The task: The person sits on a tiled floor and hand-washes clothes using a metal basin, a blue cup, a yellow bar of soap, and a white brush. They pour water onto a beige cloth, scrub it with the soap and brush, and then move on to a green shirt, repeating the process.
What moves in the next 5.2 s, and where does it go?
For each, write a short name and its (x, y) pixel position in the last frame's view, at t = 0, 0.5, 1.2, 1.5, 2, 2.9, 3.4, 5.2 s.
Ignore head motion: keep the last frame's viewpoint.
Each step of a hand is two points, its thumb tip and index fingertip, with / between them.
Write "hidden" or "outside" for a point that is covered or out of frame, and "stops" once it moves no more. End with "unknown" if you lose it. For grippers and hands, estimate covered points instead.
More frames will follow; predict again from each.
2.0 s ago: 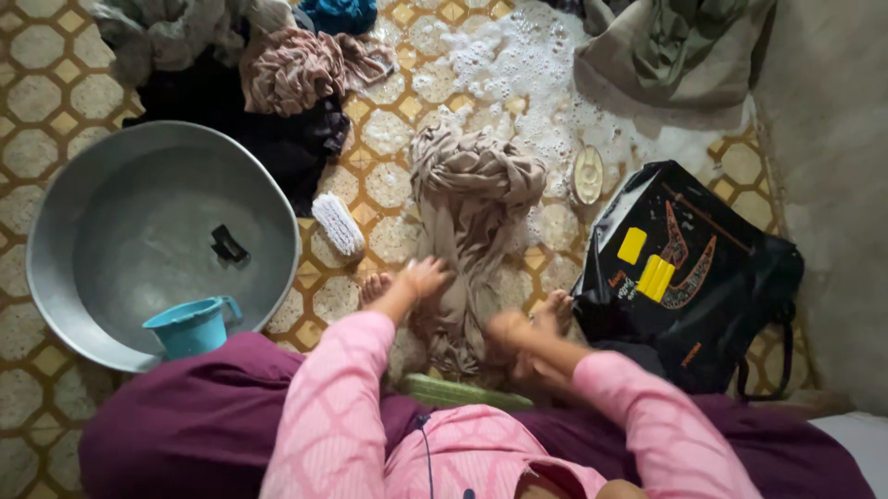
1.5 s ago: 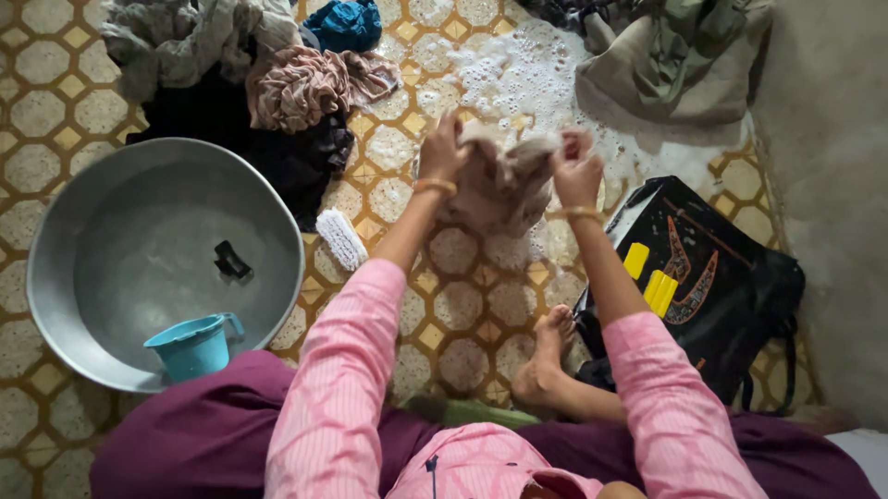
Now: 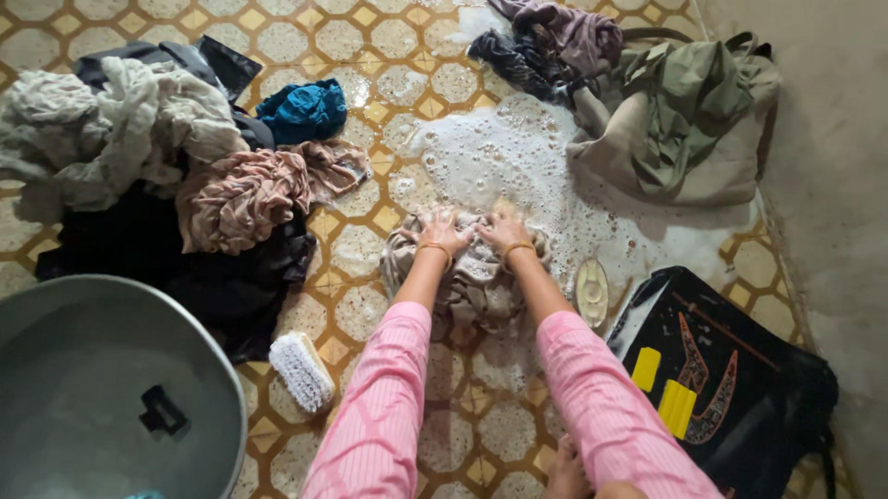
beige cloth: (469, 270) (463, 346) (470, 376) (467, 348) (464, 309) (183, 223) stops
green shirt: (687, 108) (687, 108) (687, 108) (687, 108) (687, 108) (687, 108) (687, 108) (535, 213)
left hand: (476, 230)/(456, 201) (467, 337)/(456, 339) (434, 436)/(461, 377) (437, 374)/(454, 344) (457, 304)/(466, 286) (167, 340)/(180, 333) (427, 308)/(438, 303) (442, 323)/(436, 294)
right hand: (480, 222)/(491, 211) (476, 347)/(483, 347) (498, 454)/(496, 389) (515, 379)/(500, 341) (512, 322)/(515, 297) (410, 353)/(415, 334) (436, 282)/(432, 296) (448, 332)/(454, 340)

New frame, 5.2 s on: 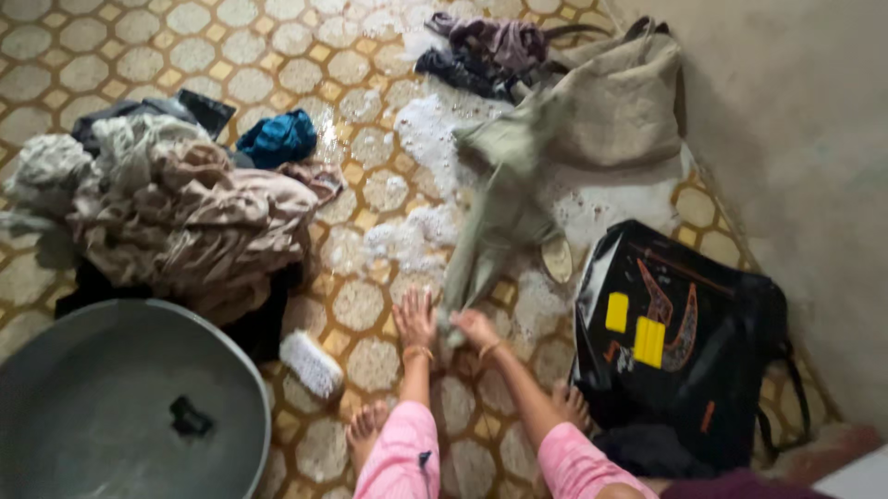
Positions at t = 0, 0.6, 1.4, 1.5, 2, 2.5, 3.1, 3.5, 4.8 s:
green shirt: (502, 194) (463, 331) (468, 365) (469, 360) (474, 355) (430, 144) (418, 251) stops
left hand: (436, 303)/(427, 278) (454, 408)/(458, 399) (452, 354)/(451, 340) (453, 345)/(456, 323) (451, 254)/(457, 238) (396, 167)/(382, 135) (424, 338)/(422, 341) (422, 343)/(423, 342) (445, 368)/(440, 326)
right hand: (444, 311)/(451, 318) (505, 311)/(509, 303) (479, 355)/(485, 346) (482, 350)/(485, 341) (500, 303)/(498, 284) (518, 130)/(532, 125) (504, 326)/(508, 320) (496, 348)/(498, 330) (438, 358)/(467, 327)

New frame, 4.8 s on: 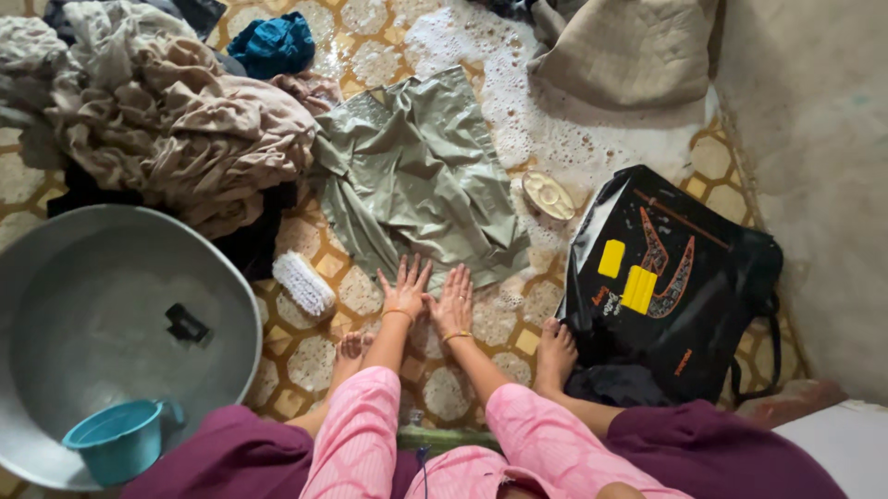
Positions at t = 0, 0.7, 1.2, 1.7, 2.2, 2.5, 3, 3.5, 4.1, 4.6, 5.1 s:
green shirt: (419, 180) (413, 182) (416, 180) (413, 179) (414, 166) (467, 144) (471, 153) (458, 28) (423, 125) stops
oval cream scrub brush: (548, 195) (548, 195) (548, 195) (548, 195) (548, 195) (548, 195) (548, 195) (548, 195) (536, 203) (542, 186) (574, 198)
left hand: (434, 299)/(432, 256) (442, 312)/(427, 261) (441, 312)/(427, 260) (464, 287)/(447, 258) (452, 120)/(463, 132) (431, 64)/(436, 82) (369, 25)/(365, 44) (388, 58)/(374, 59) (425, 269)/(426, 261) (423, 239)/(425, 231) (431, 239)/(424, 230)
right hand: (428, 287)/(459, 259) (474, 263)/(503, 239) (494, 261)/(526, 240) (483, 251)/(494, 238) (475, 218)/(499, 192) (543, 172)/(529, 158) (562, 66)/(573, 62) outside (538, 215)/(546, 202) (535, 201)/(556, 167) (454, 228)/(446, 226)

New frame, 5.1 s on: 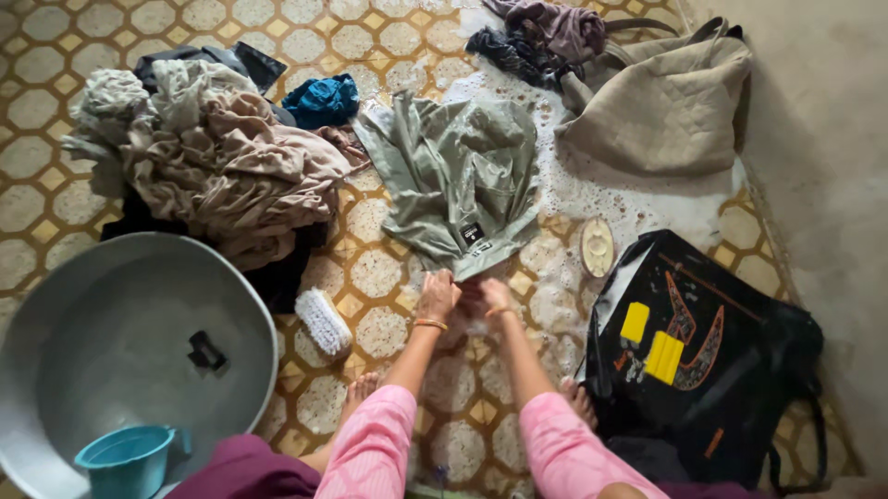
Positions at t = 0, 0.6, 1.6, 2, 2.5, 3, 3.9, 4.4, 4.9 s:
green shirt: (455, 180) (460, 206) (472, 214) (477, 209) (459, 234) (458, 222) (460, 237) (478, 258) (497, 284)
left hand: (456, 281)/(450, 272) (459, 290)/(458, 272) (469, 282)/(465, 270) (457, 271)/(453, 258) (371, 297)/(352, 283) (436, 277)/(429, 257) (471, 288)/(459, 271) (527, 338)/(531, 320) (543, 367)/(545, 348)
right hand: (479, 272)/(471, 269) (475, 284)/(466, 278) (480, 269)/(471, 263) (480, 273)/(468, 269) (441, 351)/(455, 361) (485, 300)/(480, 307) (483, 273)/(473, 262) (532, 281)/(511, 281) (569, 281)/(552, 274)

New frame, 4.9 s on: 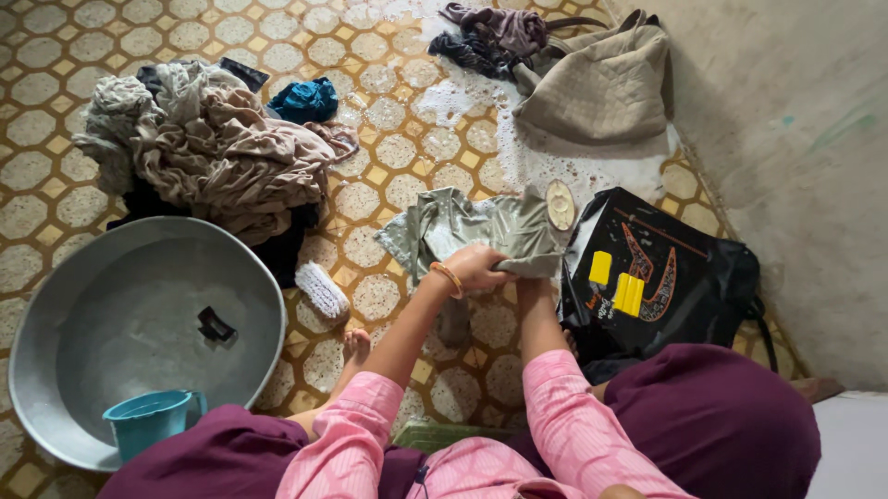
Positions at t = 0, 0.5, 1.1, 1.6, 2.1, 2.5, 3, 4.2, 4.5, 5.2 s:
green shirt: (472, 238) (445, 245) (443, 244) (468, 235) (429, 59) (427, 147) (427, 147) (428, 155) (432, 150) (437, 173)
left hand: (511, 277)/(512, 266) (412, 207)/(403, 213) (448, 217)/(442, 222) (405, 224)/(416, 214) outside/(345, 4) (428, 288)/(432, 286) (437, 267)/(436, 253) (441, 267)/(437, 257) (444, 265)/(440, 258) (459, 288)/(448, 288)
right hand: (530, 223)/(516, 219) (482, 223)/(476, 221) (467, 229)/(458, 208) (535, 166)/(535, 163) outside (565, 204)/(561, 208) (591, 262)/(605, 254) (496, 206)/(485, 211) (483, 220)/(479, 229) (508, 239)/(524, 235)

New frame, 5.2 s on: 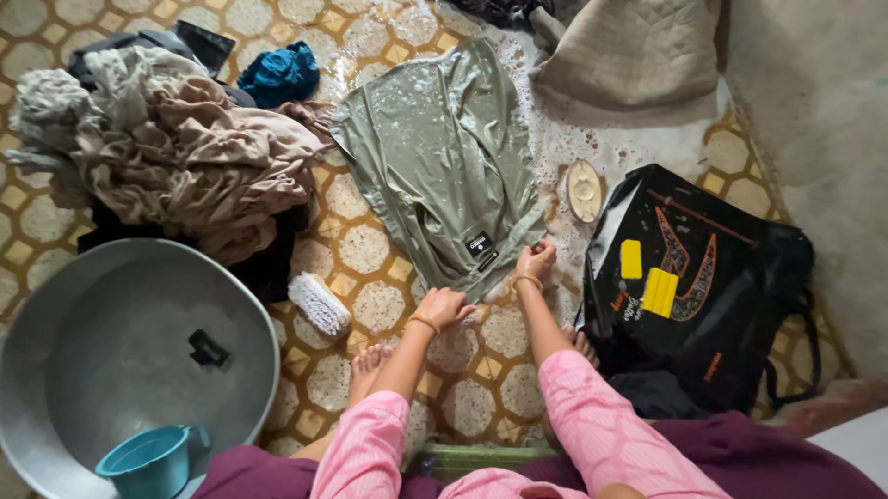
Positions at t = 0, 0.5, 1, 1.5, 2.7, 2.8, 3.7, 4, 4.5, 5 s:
ridged yellow soap bar: (659, 292) (659, 292) (659, 292) (660, 277) (467, 272) (512, 236) (509, 228) (522, 222) (522, 222) (478, 249)
left hand: (472, 304)/(460, 303) (494, 248)/(494, 219) (479, 250)/(473, 228) (337, 249)/(334, 236) (455, 324)/(428, 277) (457, 323)/(429, 276) (456, 307)/(432, 272) stops
right hand: (528, 241)/(547, 235) (499, 243)/(526, 221) (599, 218)/(607, 212) (647, 277)/(685, 269) (467, 289)/(456, 275) (497, 241)/(505, 231) (497, 231)/(503, 229) (510, 221)/(515, 213) (510, 228)/(521, 234) (478, 251)/(475, 243)

